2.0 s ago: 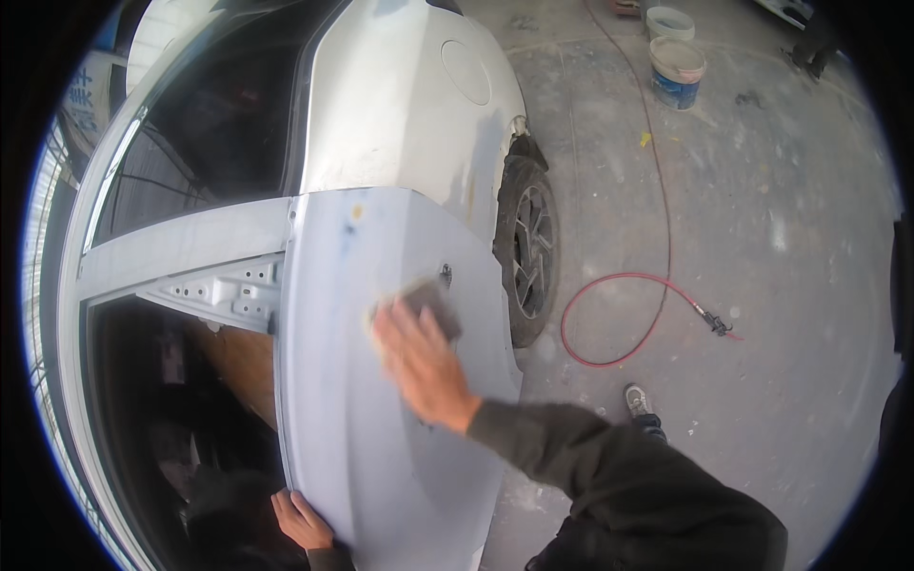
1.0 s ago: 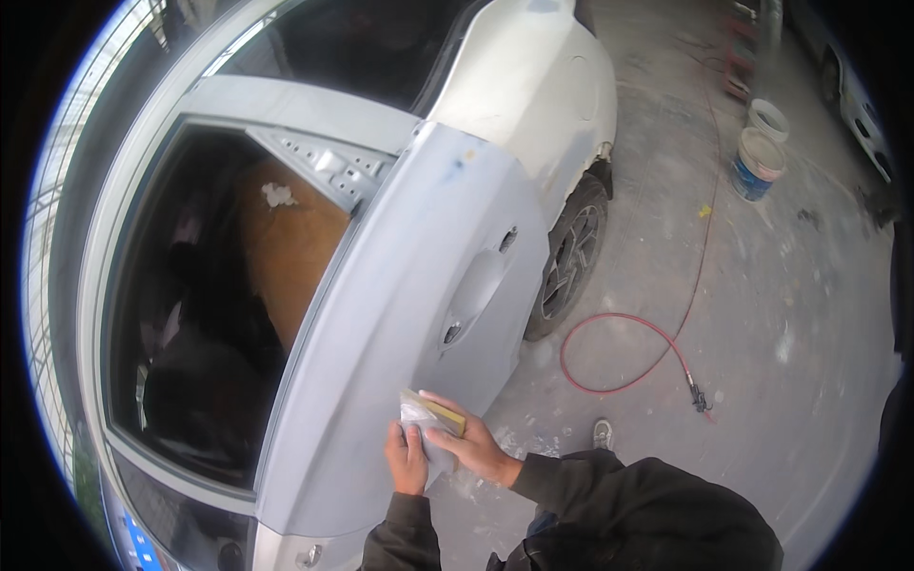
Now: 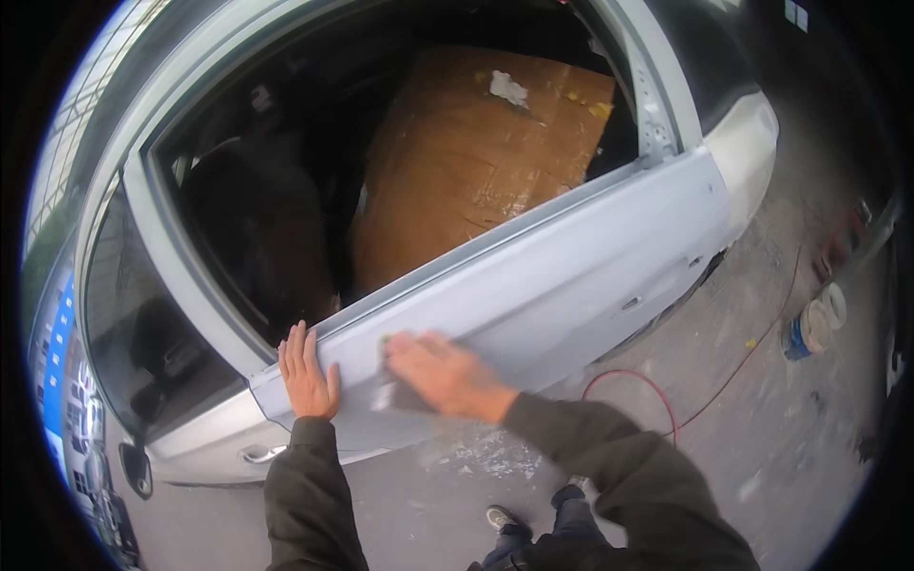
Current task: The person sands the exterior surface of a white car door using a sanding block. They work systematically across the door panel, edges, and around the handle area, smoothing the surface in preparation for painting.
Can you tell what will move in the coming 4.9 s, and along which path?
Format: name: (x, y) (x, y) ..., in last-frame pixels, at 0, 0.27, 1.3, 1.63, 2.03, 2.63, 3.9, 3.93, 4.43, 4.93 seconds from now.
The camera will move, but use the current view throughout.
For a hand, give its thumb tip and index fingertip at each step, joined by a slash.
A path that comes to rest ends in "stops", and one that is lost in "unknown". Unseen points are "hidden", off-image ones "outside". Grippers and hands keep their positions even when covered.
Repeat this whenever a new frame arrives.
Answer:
yellow sanding block with gray sandpaper: (408, 377) (559, 279) (434, 336) (421, 337) (366, 370) (293, 396) (309, 400) (299, 402) (378, 375) (412, 375)
white car door with tinted window and mirror: (193, 407) (193, 407) (209, 417) (204, 461) (200, 533) (220, 563) (213, 556) stops
left hand: (330, 366)/(312, 331) (332, 396)/(301, 363) (298, 454)/(292, 451) (300, 512)/(294, 510) outside outside outside outside outside outside/(396, 570)
right hand: (421, 376)/(399, 354) (560, 293)/(541, 261) (455, 336)/(409, 319) (449, 337)/(403, 323) (393, 371)/(340, 359) (316, 393)/(274, 384) (328, 400)/(300, 387) (317, 401)/(290, 389) (393, 376)/(363, 357) (415, 379)/(384, 365)

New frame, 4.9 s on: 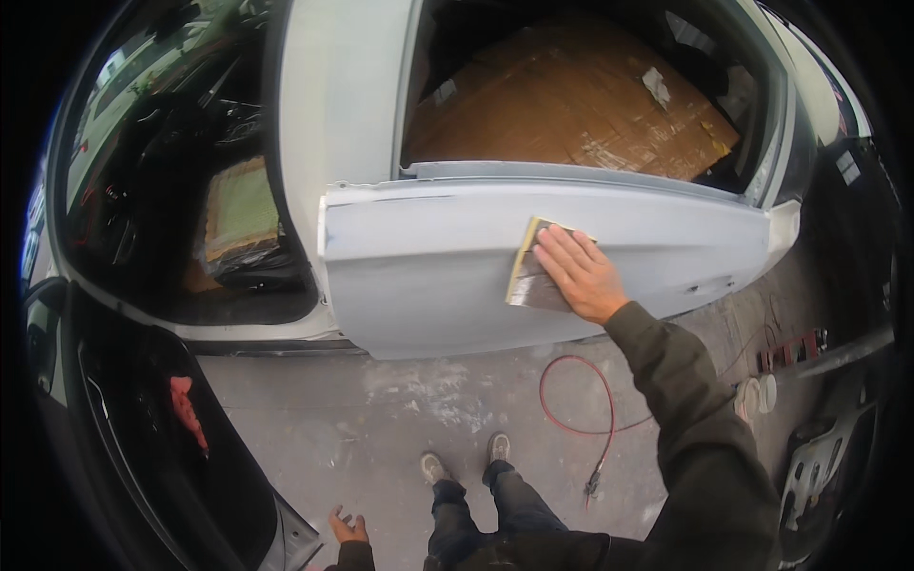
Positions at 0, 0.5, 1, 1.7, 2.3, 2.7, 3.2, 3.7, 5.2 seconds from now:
yellow sanding block with gray sandpaper: (548, 266) (438, 272) (565, 254) (650, 231) (640, 244) (594, 248) (424, 243) (359, 248) (412, 275)
left hand: (361, 519)/(335, 505) (317, 399)/(307, 373) (469, 241)/(484, 185) (451, 263)/(489, 223) (586, 263)/(601, 216) (395, 278)/(382, 229) (373, 286)/(356, 244) (354, 308)/(334, 289) (340, 302)/(330, 293)
right hand: (542, 272)/(523, 244) (443, 278)/(428, 248) (578, 268)/(581, 226) (647, 244)/(657, 210) (648, 258)/(659, 218) (611, 256)/(594, 218) (457, 250)/(417, 218) (395, 254)/(353, 224) (428, 280)/(395, 256)

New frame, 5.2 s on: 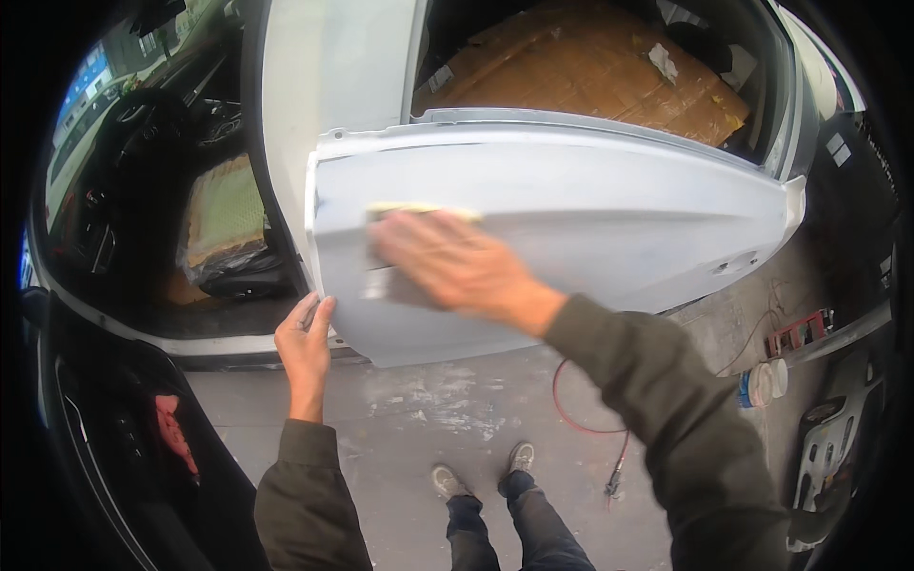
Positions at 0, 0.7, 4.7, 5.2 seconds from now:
yellow sanding block with gray sandpaper: (417, 257) (399, 263) outside outside
right hand: (437, 264)/(394, 233) (423, 286)/(370, 248) outside outside

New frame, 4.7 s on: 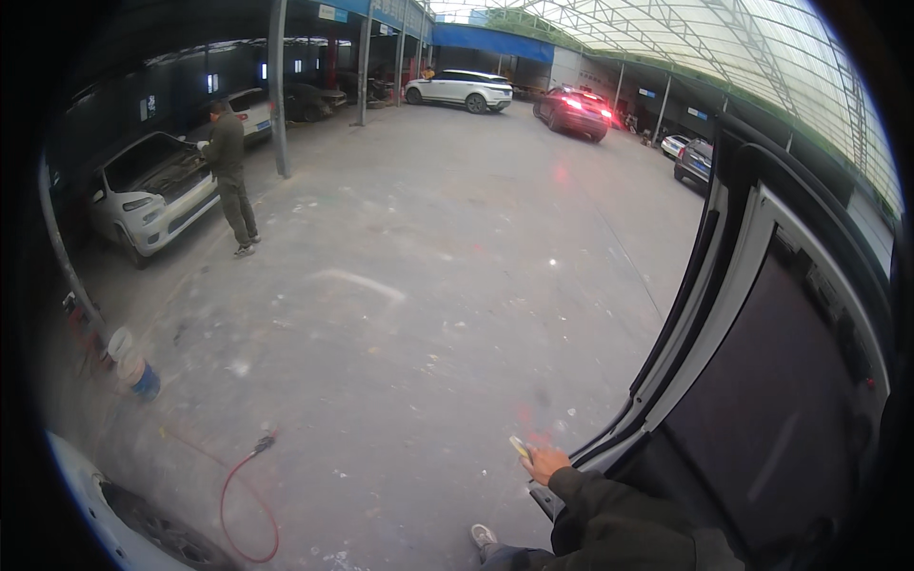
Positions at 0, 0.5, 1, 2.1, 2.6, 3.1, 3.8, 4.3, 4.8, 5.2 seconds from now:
yellow sanding block with gray sandpaper: (521, 451) (555, 437) (425, 489) hidden hidden hidden hidden hidden outside hidden
right hand: (520, 460)/(531, 450) (552, 447)/(560, 442) (427, 480)/(440, 485) unknown

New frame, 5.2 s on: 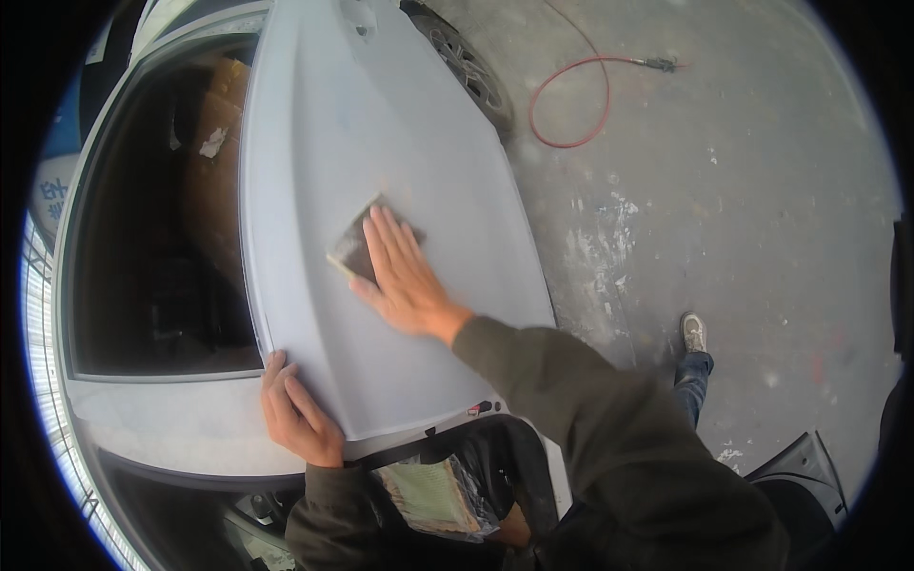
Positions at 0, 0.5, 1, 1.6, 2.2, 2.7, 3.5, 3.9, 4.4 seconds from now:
yellow sanding block with gray sandpaper: (373, 244) (351, 164) (333, 112) (307, 108) (316, 157) (310, 94) (306, 31) (313, 42) (320, 30)
left hand: (284, 378)/(289, 365) (294, 396)/(299, 385) (306, 421)/(309, 407) (306, 411)/(310, 397) (320, 423)/(322, 409) (358, 426)/(334, 403) (287, 170)/(261, 145) (267, 170)/(239, 152) (269, 174)/(244, 163)
right hand: (356, 306)/(371, 235) (332, 211)/(349, 157) (314, 160)/(327, 116) (288, 153)/(302, 113) (301, 186)/(306, 140) (296, 123)/(303, 87) (299, 50)/(294, 26) (305, 61)/(300, 40) (309, 48)/(316, 23)

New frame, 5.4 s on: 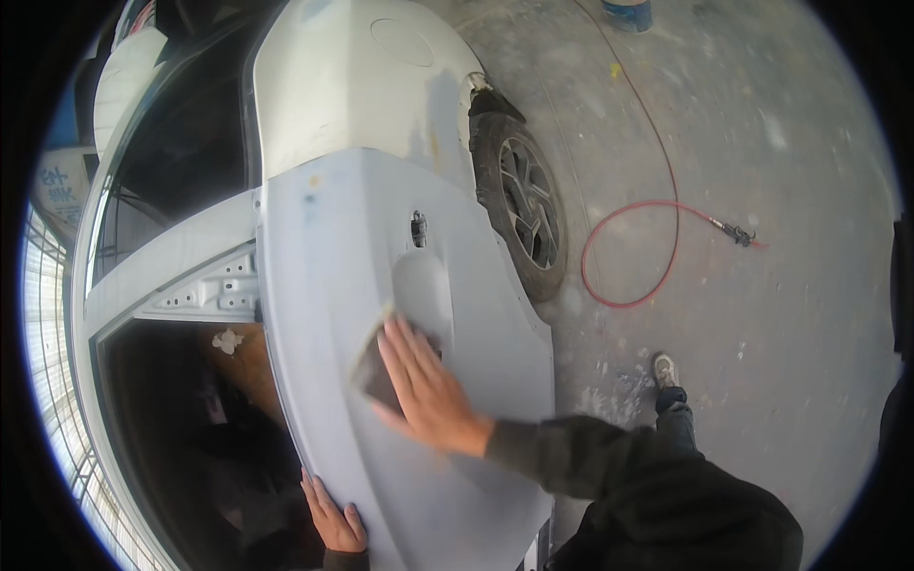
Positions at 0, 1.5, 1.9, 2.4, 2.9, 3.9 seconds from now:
yellow sanding block with gray sandpaper: (397, 365) (412, 343) (405, 331) (404, 318) (417, 361) (468, 384)
left hand: (347, 506)/(312, 477) (337, 514)/(298, 485) stops
right hand: (377, 403)/(386, 335) (410, 386)/(398, 318) (403, 377)/(395, 305) (400, 362)/(391, 289) (420, 396)/(401, 330) (472, 413)/(461, 393)

